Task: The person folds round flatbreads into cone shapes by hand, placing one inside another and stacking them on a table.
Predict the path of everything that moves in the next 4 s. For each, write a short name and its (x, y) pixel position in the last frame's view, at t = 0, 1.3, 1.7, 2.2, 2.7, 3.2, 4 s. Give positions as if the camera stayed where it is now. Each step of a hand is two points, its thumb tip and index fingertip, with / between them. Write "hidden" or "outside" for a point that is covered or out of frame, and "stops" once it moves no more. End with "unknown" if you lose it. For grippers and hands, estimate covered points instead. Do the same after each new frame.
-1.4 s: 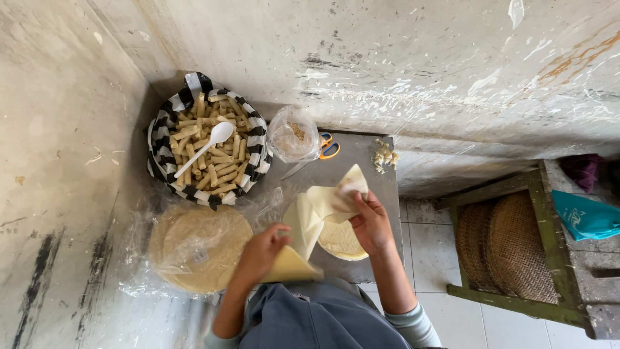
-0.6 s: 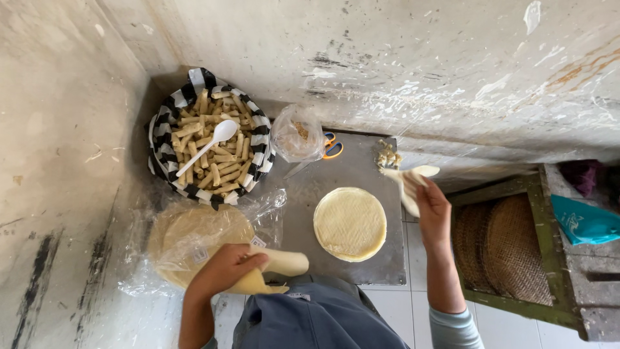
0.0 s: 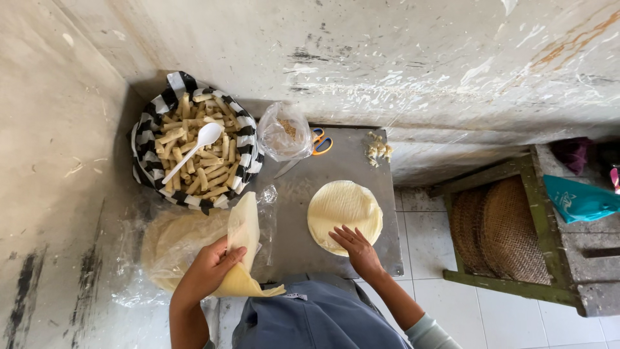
bunch of thin round flatbreads: (242, 247) (255, 277) (257, 263) (248, 245) (276, 230) (289, 231) (281, 228)
thin round flatbread: hidden (319, 234) (368, 200) (349, 214) stops
left hand: (243, 250)/(249, 244) (269, 252)/(274, 235) (242, 235)/(246, 221) (238, 225)/(238, 222) (271, 223)/(268, 219) (297, 233)/(286, 224) (288, 233)/(277, 223)
right hand: (352, 245)/(331, 232) (359, 216)/(352, 207) (369, 221)/(348, 203) (351, 246)/(333, 226) (332, 239)/(331, 226) (308, 244)/(309, 236) (313, 226)/(311, 221)

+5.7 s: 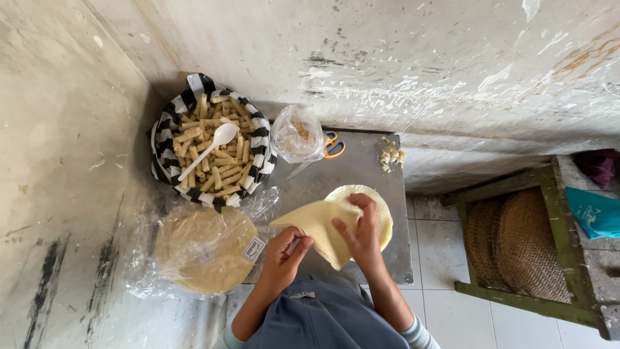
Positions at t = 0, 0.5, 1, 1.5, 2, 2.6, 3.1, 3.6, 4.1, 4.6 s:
bunch of thin round flatbreads: (318, 228) (304, 225) (311, 237) (310, 240) (305, 231) (255, 220) (192, 252) (222, 258) (236, 247) (265, 236)
thin round flatbread: hidden hidden hidden hidden hidden (336, 205) (357, 222) (376, 200) (357, 215) (360, 211)
left hand: (310, 239)/(307, 246) (313, 239)/(309, 239) (314, 239)/(311, 240) (310, 236)/(303, 240) (297, 234)/(286, 230) (202, 230)/(195, 227) (166, 241)/(162, 246) (193, 239)/(186, 232) (218, 235)/(212, 226) (261, 228)/(252, 213)
right hand: (333, 221)/(350, 202) (320, 242)/(322, 233) (326, 236)/(322, 234) (319, 236)/(317, 235) (336, 213)/(321, 210) (372, 219)/(369, 211) (384, 216)/(377, 213) (371, 225)/(353, 210) (355, 251)/(339, 233) (339, 252)/(337, 231)

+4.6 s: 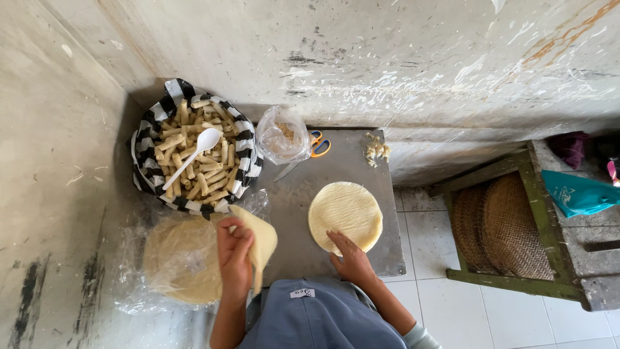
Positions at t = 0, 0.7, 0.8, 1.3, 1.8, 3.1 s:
bunch of thin round flatbreads: (256, 242) (304, 240) (297, 226) (231, 247) (236, 247) (329, 249)
thin round flatbread: hidden hidden (324, 217) (363, 223) (348, 216) (344, 205)
left hand: (251, 235)/(242, 221) (297, 228)/(298, 216) (278, 225)/(277, 217) (189, 242)/(183, 239) (191, 242)/(183, 238) (304, 234)/(304, 225)
right hand: (332, 252)/(328, 232) (328, 223)/(316, 221) (344, 216)/(327, 218) (400, 215)/(383, 209) (342, 230)/(335, 218) (361, 233)/(356, 230)

